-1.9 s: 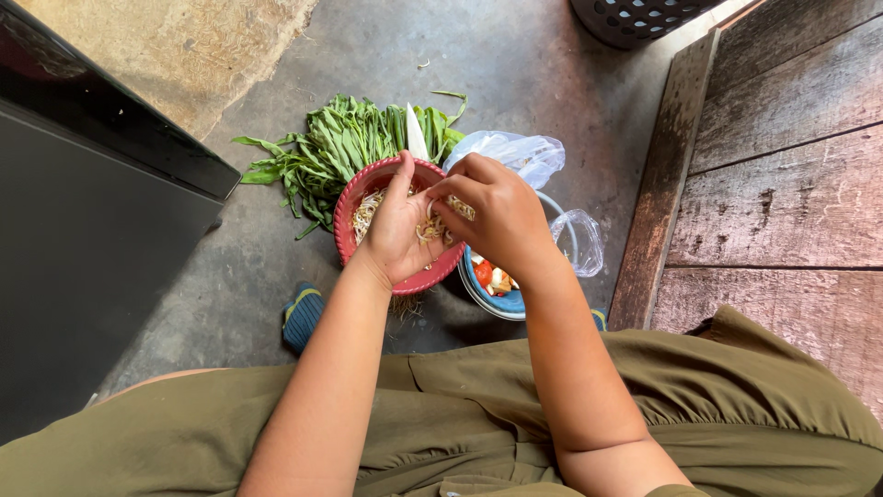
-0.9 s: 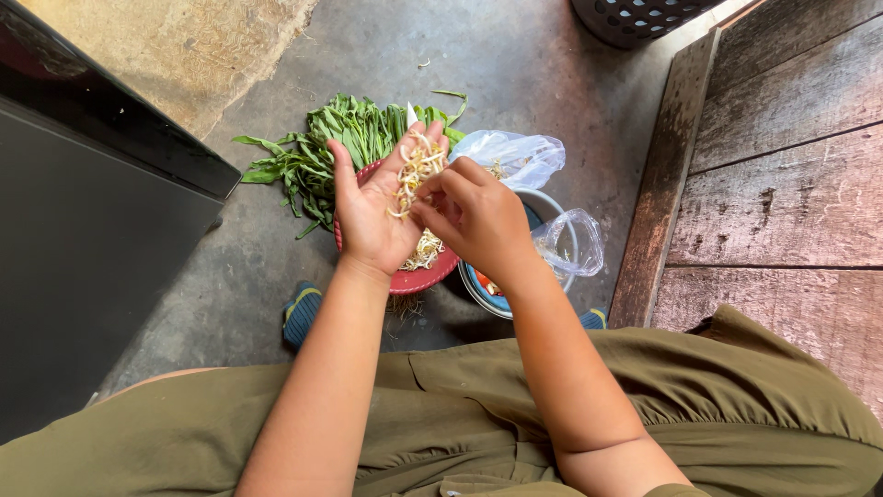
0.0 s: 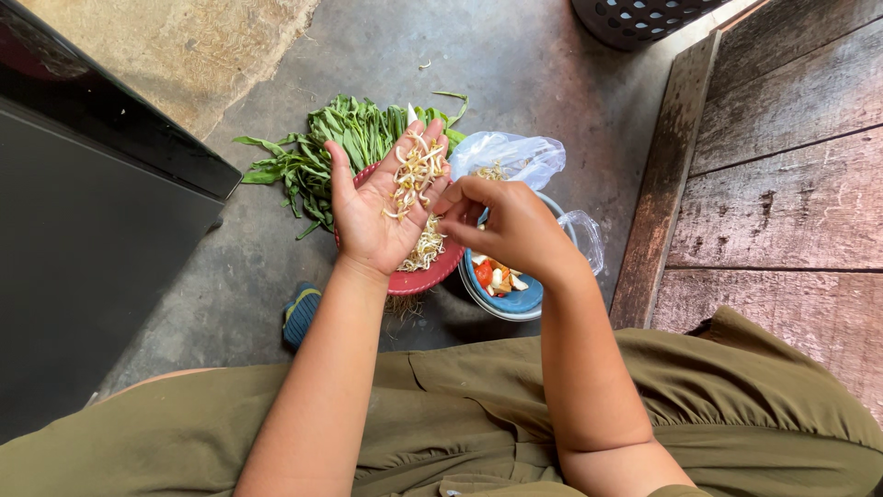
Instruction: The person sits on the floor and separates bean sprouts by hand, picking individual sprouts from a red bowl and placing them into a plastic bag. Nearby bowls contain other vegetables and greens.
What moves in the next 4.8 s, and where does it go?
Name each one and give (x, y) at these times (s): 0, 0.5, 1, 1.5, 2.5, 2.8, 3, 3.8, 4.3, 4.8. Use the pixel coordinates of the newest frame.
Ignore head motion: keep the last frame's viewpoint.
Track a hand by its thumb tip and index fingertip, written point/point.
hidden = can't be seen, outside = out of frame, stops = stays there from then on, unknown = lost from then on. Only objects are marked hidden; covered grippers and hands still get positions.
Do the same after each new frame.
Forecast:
handful of bean sprouts: (415, 173) (427, 171) (423, 175) (421, 167) (428, 176) (427, 176) (419, 173) (422, 180) (460, 199) (470, 209)
left hand: (323, 142)/(423, 120) (338, 144)/(440, 126) (337, 143)/(439, 124) (330, 143)/(429, 120) (335, 144)/(438, 128) (336, 145)/(436, 126) (327, 144)/(427, 122) (377, 143)/(432, 120) (438, 170)/(472, 168) (445, 164)/(463, 193)
right hand: (446, 230)/(443, 212) (420, 217)/(422, 203) (438, 205)/(445, 191) (411, 234)/(423, 217) (443, 210)/(446, 213) (471, 184)/(482, 186) (466, 187)/(464, 176) (458, 193)/(445, 173) (526, 183)/(528, 170) (497, 220)/(490, 215)

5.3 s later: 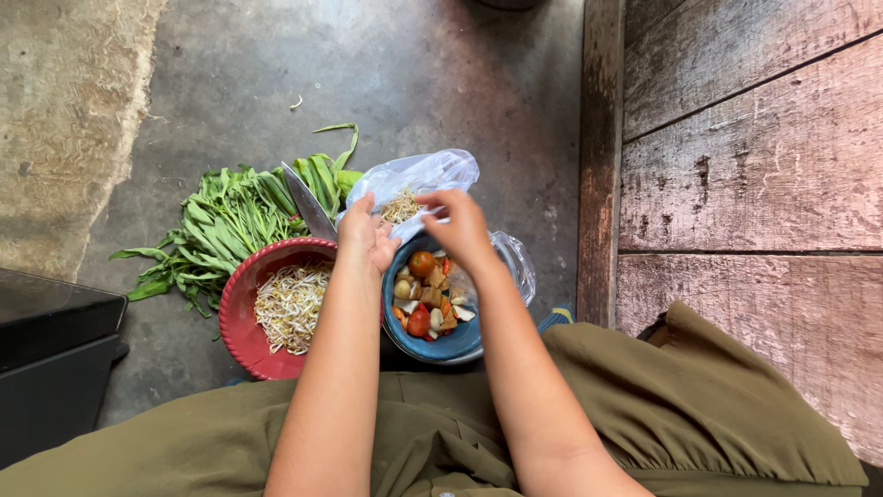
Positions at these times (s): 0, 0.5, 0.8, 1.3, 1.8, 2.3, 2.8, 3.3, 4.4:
small clear plastic bag: (509, 268) (466, 249) (463, 235) (501, 188) (485, 188) (478, 193) (466, 181) (466, 183) (456, 181)
handful of bean sprouts: hidden hidden (453, 257) (456, 177) (449, 175) (454, 185) (432, 187) (440, 188) (439, 191)
left hand: (368, 188)/(374, 203) (412, 206)/(416, 200) (418, 214)/(421, 207) (437, 166)/(449, 157) (444, 194)/(437, 144) (451, 179)/(434, 168) (443, 162)/(435, 134) (422, 156)/(417, 144) (393, 162)/(384, 143)
right hand: (424, 218)/(420, 199) (470, 248)/(467, 244) (457, 216)/(457, 214) (545, 169)/(482, 149) (488, 163)/(452, 158) (463, 168)/(437, 162) (461, 167)/(425, 162) (466, 172)/(431, 159) (451, 168)/(434, 161)

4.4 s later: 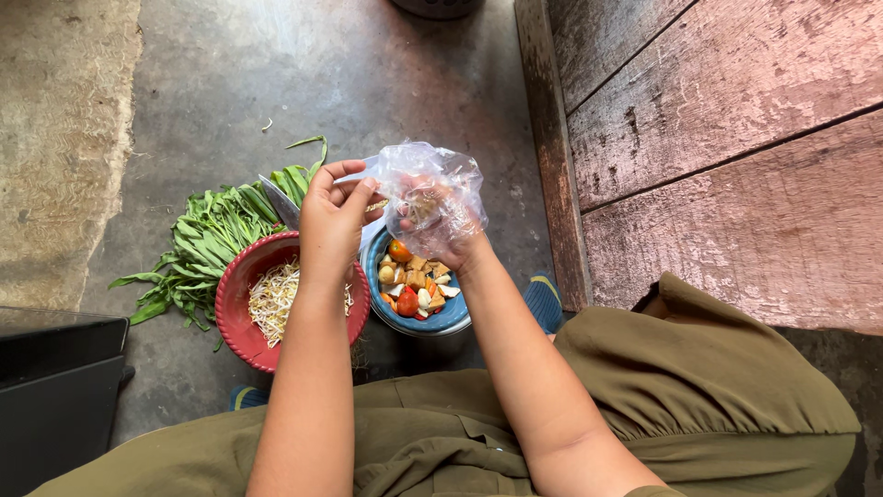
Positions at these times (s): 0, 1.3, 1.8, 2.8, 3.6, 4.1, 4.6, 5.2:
small clear plastic bag: (432, 195) (424, 168) stops
handful of bean sprouts: (419, 206) (396, 211) (349, 258) (314, 282) (247, 322) (234, 334) (242, 334) (245, 336)
left hand: (370, 182)/(361, 166) (380, 196)/(425, 189) (329, 222)/(362, 202) (277, 250)/(324, 220) (190, 299)/(248, 252) (171, 313)/(229, 266) (178, 310)/(239, 266) (186, 307)/(247, 266)
right hand: (427, 183)/(412, 179) (374, 216)/(368, 204) (316, 291)/(308, 264) (388, 213)/(358, 180) (263, 313)/(264, 289) (258, 307)/(248, 287) (256, 308)/(242, 294) (258, 330)/(255, 315)

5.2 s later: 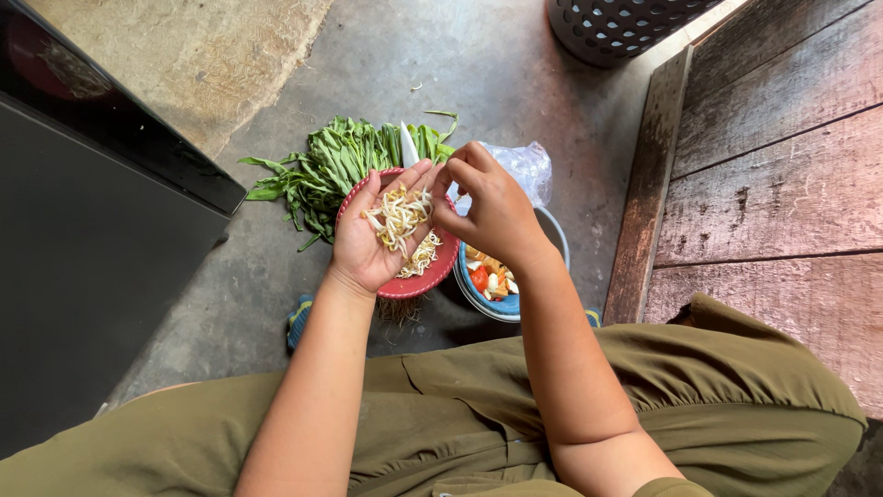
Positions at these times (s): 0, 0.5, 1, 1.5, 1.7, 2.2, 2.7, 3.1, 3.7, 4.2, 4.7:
handful of bean sprouts: (399, 215) (374, 203) (395, 201) (392, 200) (395, 200) (373, 192) (377, 188) (382, 188) (386, 189) (380, 189) (371, 183)
left hand: (372, 171)/(427, 161) (334, 166)/(385, 145) (333, 170)/(409, 150) (353, 166)/(404, 141) (355, 168)/(406, 143) (327, 161)/(376, 133) (327, 159)/(375, 126) (331, 158)/(380, 127) (337, 159)/(387, 128) (329, 156)/(381, 126) (313, 152)/(374, 119)
right hand: (435, 204)/(442, 190) (428, 216)/(432, 199) (385, 228)/(391, 210) (412, 203)/(408, 200) (415, 204)/(419, 201) (438, 195)/(425, 177) (396, 234)/(414, 218) (416, 207)/(423, 202) (419, 200)/(421, 192) (436, 188)/(425, 183) (423, 211)/(425, 196)

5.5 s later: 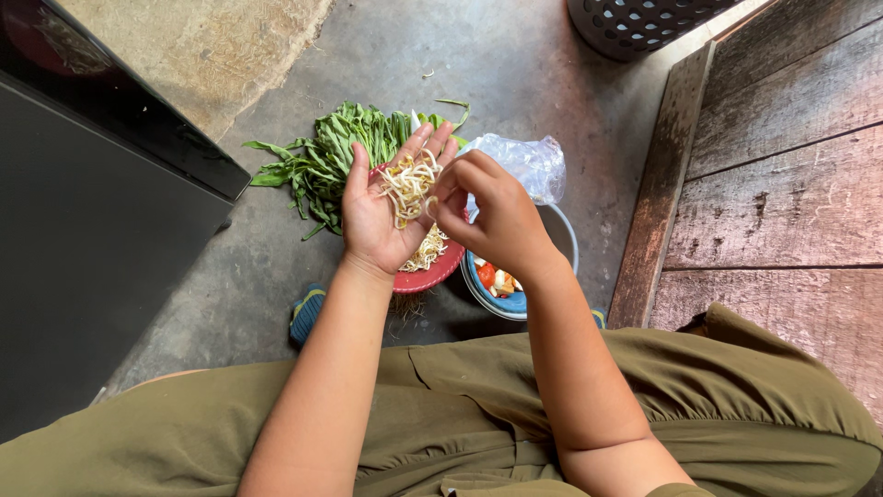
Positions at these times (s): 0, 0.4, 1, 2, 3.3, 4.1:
left hand: (351, 141)/(432, 122) (373, 146)/(442, 130) (350, 142)/(423, 124) (374, 144)/(452, 135) (377, 144)/(454, 138) (367, 142)/(442, 134)
right hand: (433, 207)/(440, 194) (451, 200)/(434, 169) (449, 203)/(456, 191) (443, 199)/(458, 190) (451, 185)/(461, 179) (459, 175)/(461, 174)

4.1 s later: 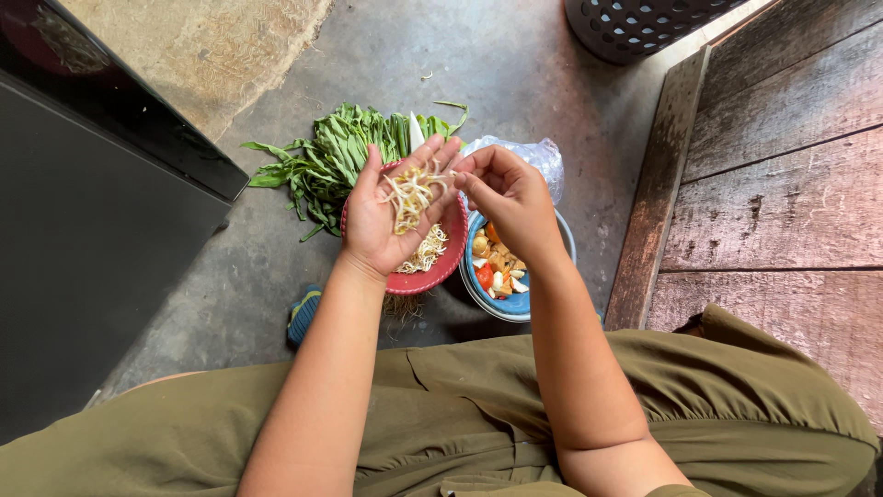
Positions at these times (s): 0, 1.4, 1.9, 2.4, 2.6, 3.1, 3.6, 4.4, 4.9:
handful of bean sprouts: (413, 193) (416, 195) (421, 208) (430, 207) (433, 205) (431, 220) (435, 216) (434, 217) (432, 209)
left hand: (367, 142)/(441, 134) (370, 143)/(446, 137) (376, 148)/(458, 148) (386, 151)/(461, 150) (384, 151)/(460, 151) (390, 147)/(469, 163) (391, 150)/(468, 161) (386, 149)/(468, 157) (399, 152)/(463, 148)
right hand: (459, 175)/(461, 174) (453, 204)/(474, 202) (431, 211)/(436, 186) (457, 190)/(461, 174) (463, 183)/(459, 167) (435, 202)/(429, 188) (449, 187)/(458, 180) (414, 220)/(416, 203) (450, 192)/(452, 183)

